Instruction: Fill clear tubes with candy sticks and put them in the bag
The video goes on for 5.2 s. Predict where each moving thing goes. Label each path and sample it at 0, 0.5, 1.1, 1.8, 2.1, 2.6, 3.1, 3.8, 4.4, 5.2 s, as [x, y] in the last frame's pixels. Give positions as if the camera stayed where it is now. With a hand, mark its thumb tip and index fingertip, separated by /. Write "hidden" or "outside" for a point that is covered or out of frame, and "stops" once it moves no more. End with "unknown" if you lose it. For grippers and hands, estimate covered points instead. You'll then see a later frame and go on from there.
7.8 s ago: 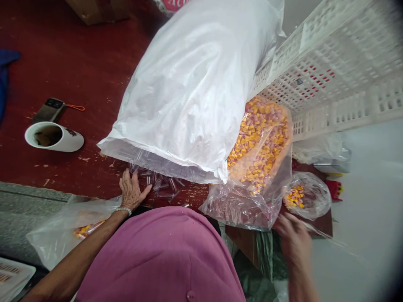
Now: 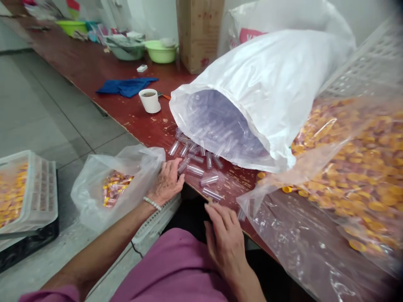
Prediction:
bunch of clear tubes: [201, 177] [191, 175] [180, 172] [201, 190] [213, 196] [207, 209] [207, 226] [235, 225] [236, 215] [227, 212]
clear plastic bag of candy sticks: [340, 185] [340, 185] [340, 185] [340, 185] [340, 185] [340, 185] [340, 185] [340, 185] [356, 192] [354, 194]
left hand: [181, 174]/[182, 160] [179, 173]/[180, 165] [170, 165]/[167, 167] [203, 194]/[205, 183] [216, 196]/[215, 190] [216, 205]/[222, 207] [212, 212]/[217, 202] [245, 229]/[250, 216] [257, 238]/[255, 214] [236, 224]/[241, 205]
right hand: [209, 223]/[204, 207] [200, 195]/[207, 176] [204, 176]/[200, 168] [198, 194]/[200, 187] [223, 201]/[220, 186] [217, 213]/[210, 205] [214, 233]/[195, 225] [253, 227]/[243, 207] [256, 240]/[254, 205] [263, 232]/[264, 210]

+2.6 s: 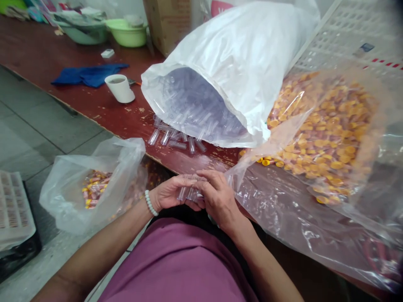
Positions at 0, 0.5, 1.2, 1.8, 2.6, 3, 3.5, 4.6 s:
bunch of clear tubes: [191, 190] [191, 204] [218, 199] [220, 191] [211, 189] [204, 194] [194, 182] [196, 184]
clear plastic bag of candy sticks: [315, 151] [315, 151] [315, 151] [319, 155] [317, 156] [318, 156] [318, 157] [323, 156]
left hand: [197, 183]/[204, 184] [195, 191]/[200, 181] [226, 200]/[231, 188] [237, 206]/[236, 186] [218, 198]/[222, 181] [208, 198]/[218, 181] [203, 193]/[207, 175] [213, 197]/[207, 178]
right hand: [199, 190]/[191, 184] [198, 209]/[177, 204] [234, 197]/[224, 181] [238, 209]/[234, 178] [244, 202]/[244, 181] [245, 205]/[238, 192] [211, 203]/[212, 192] [266, 179]/[259, 170]

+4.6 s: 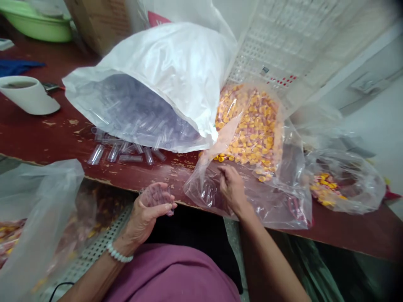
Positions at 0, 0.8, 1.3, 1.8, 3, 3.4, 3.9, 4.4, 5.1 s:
bunch of clear tubes: [156, 198] [174, 200] [184, 204] [189, 205] [183, 199] [190, 204] [190, 206] [182, 202] [190, 207]
yellow-capped candy stick: hidden [228, 169] [202, 203] [198, 205] [193, 199] [199, 204] [199, 209] [188, 200] [196, 208]
yellow-capped candy stick: hidden hidden [236, 177] [236, 177] hidden [221, 181] [193, 206] [181, 196] hidden
left hand: [173, 206]/[166, 188] [189, 211]/[183, 196] [197, 216]/[193, 202] [197, 221]/[195, 206] [197, 212]/[191, 198] [199, 214]/[196, 202] [197, 223]/[197, 206] [191, 211]/[189, 200] [193, 213]/[197, 202]
right hand: [220, 175]/[213, 168] [229, 174]/[225, 166] [208, 210]/[207, 187] [189, 231]/[199, 202] [220, 186]/[221, 170] [226, 181]/[225, 176] [187, 238]/[195, 202] [196, 197]/[199, 182] [213, 191]/[207, 184]

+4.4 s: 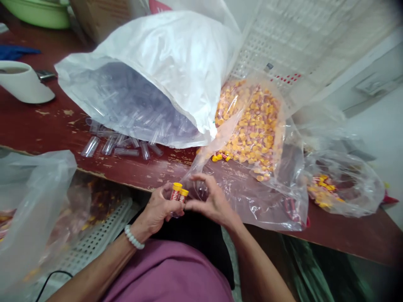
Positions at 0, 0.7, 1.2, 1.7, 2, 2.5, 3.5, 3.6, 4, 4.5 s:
bunch of clear tubes: [176, 197] [184, 203] [185, 206] [183, 200] [183, 200] [185, 203] [158, 204] [159, 204] outside outside
yellow-capped candy stick: [183, 196] [190, 204] [191, 208] [189, 201] [189, 200] hidden hidden hidden hidden hidden
yellow-capped candy stick: hidden [201, 187] [186, 198] [181, 194] [182, 195] hidden hidden hidden hidden hidden
left hand: [185, 207]/[183, 196] [187, 209]/[192, 198] [188, 217]/[191, 205] [188, 213]/[188, 201] [187, 211]/[188, 199] [186, 212]/[189, 204] [172, 221]/[172, 209] [171, 224]/[170, 212] [31, 216]/[6, 220] outside
right hand: [191, 193]/[195, 178] [208, 188]/[202, 181] [206, 221]/[190, 198] [213, 182]/[207, 175] [218, 153]/[220, 152] [196, 205]/[189, 193] [156, 237]/[167, 187] [153, 228]/[157, 191] [150, 208]/[165, 168] [204, 177]/[210, 163]

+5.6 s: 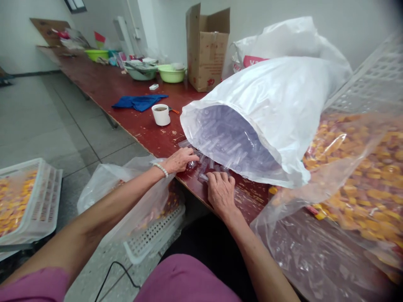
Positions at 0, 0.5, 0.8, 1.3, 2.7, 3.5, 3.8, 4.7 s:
bunch of clear tubes: [200, 168] [205, 172] [201, 177] [206, 196] [205, 202] [230, 215] [223, 202] [246, 240]
yellow-capped candy stick: [316, 212] [316, 212] [316, 212] [316, 212] [316, 212] [316, 212] [310, 218] [276, 249]
left hand: [186, 161]/[196, 162] [193, 165]/[195, 162] [200, 176]/[200, 168] [207, 202]/[212, 190] [215, 216]/[217, 201] [240, 236]/[237, 207] [239, 219]/[231, 198] [243, 252]/[260, 237]
right hand: [211, 181]/[207, 175] [216, 183]/[217, 176] [212, 187]/[212, 176] [211, 200]/[207, 188] [230, 179]/[230, 173] [229, 220]/[231, 207] [313, 227]/[306, 221] [285, 259]/[269, 234]

